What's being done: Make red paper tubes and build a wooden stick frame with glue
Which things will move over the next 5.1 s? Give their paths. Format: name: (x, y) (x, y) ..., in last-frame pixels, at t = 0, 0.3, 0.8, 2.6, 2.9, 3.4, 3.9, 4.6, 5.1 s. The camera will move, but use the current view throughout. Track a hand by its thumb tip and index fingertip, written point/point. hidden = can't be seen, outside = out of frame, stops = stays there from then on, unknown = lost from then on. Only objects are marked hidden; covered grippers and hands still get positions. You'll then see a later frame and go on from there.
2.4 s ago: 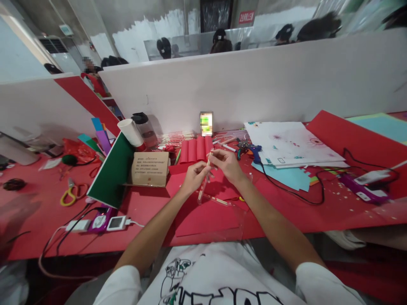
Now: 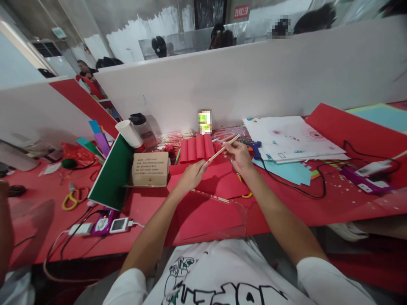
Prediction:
wooden chopstick: (221, 151) (229, 147) (220, 159) (223, 158) (218, 157) (198, 151) (190, 156) (195, 158) (196, 158)
wooden chopstick: (222, 152) (229, 147) (222, 159) (226, 158) (222, 156) (228, 155) (248, 171) (251, 174) (254, 176)
left hand: (209, 164)/(206, 172) (209, 166)/(204, 175) (203, 162)/(200, 165) unknown
right hand: (222, 144)/(223, 147) (240, 134)/(240, 141) (217, 147)/(217, 153) (218, 149)/(216, 151) (219, 145)/(218, 146) (224, 144)/(219, 144) (238, 159)/(233, 152) (249, 150)/(248, 148) (237, 168)/(234, 164)

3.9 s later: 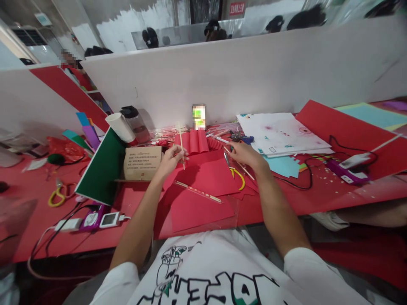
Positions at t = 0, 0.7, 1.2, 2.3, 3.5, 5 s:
wooden chopstick: (182, 149) (188, 152) stops
blue hot glue gun: (246, 141) (246, 141) (246, 141) (246, 141) (246, 141) (254, 126)
left hand: (187, 151)/(184, 152) (193, 157)/(188, 154) (192, 159)/(191, 155) (192, 159)/(191, 157) (192, 159)/(191, 159) (189, 157)/(188, 157)
right hand: (231, 153)/(226, 146) (242, 145)/(241, 143) (230, 162)/(227, 159) (247, 165)/(248, 168) (233, 174)/(237, 174) (255, 137)/(257, 125)

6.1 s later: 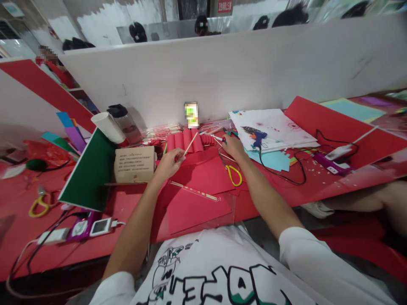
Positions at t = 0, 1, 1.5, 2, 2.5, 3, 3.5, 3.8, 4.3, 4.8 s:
wooden chopstick: (189, 147) (185, 144) (186, 142) (178, 141) (168, 139) (182, 144) (172, 138) (185, 149) (183, 149) (189, 151)
teal-handled cutting pliers: (230, 133) (231, 130) (226, 125) (218, 114) (181, 138) (195, 147) (202, 144) (201, 154) (200, 157) (203, 158)
right hand: (223, 143)/(222, 139) (237, 131)/(231, 130) (237, 126)/(233, 125) (237, 121)/(235, 117) (196, 151)/(192, 147) (190, 155)/(179, 152) (202, 152)/(200, 149) (201, 163)/(197, 156) (200, 168)/(194, 158) (199, 167)/(193, 157)

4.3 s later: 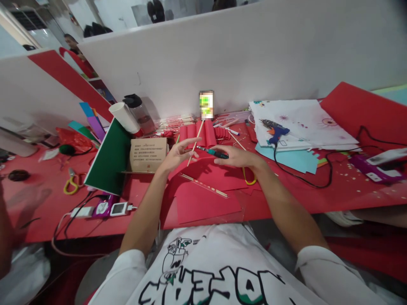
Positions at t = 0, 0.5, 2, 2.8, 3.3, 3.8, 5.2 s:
wooden chopstick: (196, 142) (201, 144) (201, 145) (200, 145) (199, 145) (201, 143) (208, 158)
teal-handled cutting pliers: (214, 152) (216, 154) (216, 151) (214, 153) (213, 152) (214, 150) (236, 129)
left hand: (197, 154)/(202, 140) (201, 158)/(207, 144) (202, 153)/(206, 140) (199, 154)/(205, 140) (198, 155)/(204, 141) (195, 149)/(200, 140) (188, 154)/(193, 154)
right hand: (212, 163)/(206, 152) (211, 162)/(206, 151) (212, 158)/(207, 149) (210, 158)/(206, 151) (210, 158)/(206, 151) (211, 156)/(208, 149) (232, 136)/(230, 128)

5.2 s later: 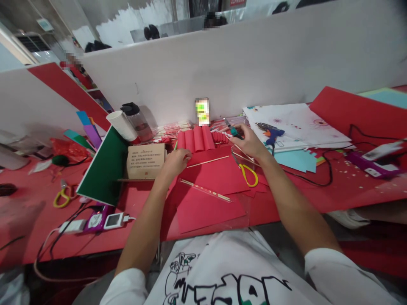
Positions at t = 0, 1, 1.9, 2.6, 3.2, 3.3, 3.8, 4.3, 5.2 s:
teal-handled cutting pliers: (234, 130) (234, 135) (233, 147) (247, 150) (247, 150) (247, 150) (247, 150) (247, 150) (239, 159)
left hand: (187, 159)/(192, 159) (185, 163)/(189, 164) (182, 164)/(183, 166) (183, 162)/(183, 161) (179, 163)/(180, 160) (178, 164)/(180, 160) (176, 162)/(178, 158) (217, 177)/(211, 165) (216, 177)/(208, 165)
right hand: (231, 138)/(228, 131) (231, 141)/(232, 132) (233, 151)/(233, 142) (212, 162)/(212, 164) (213, 161)/(211, 162) (213, 161)/(211, 162) (213, 159)/(211, 161) (212, 160)/(210, 160) (228, 143)/(224, 143)

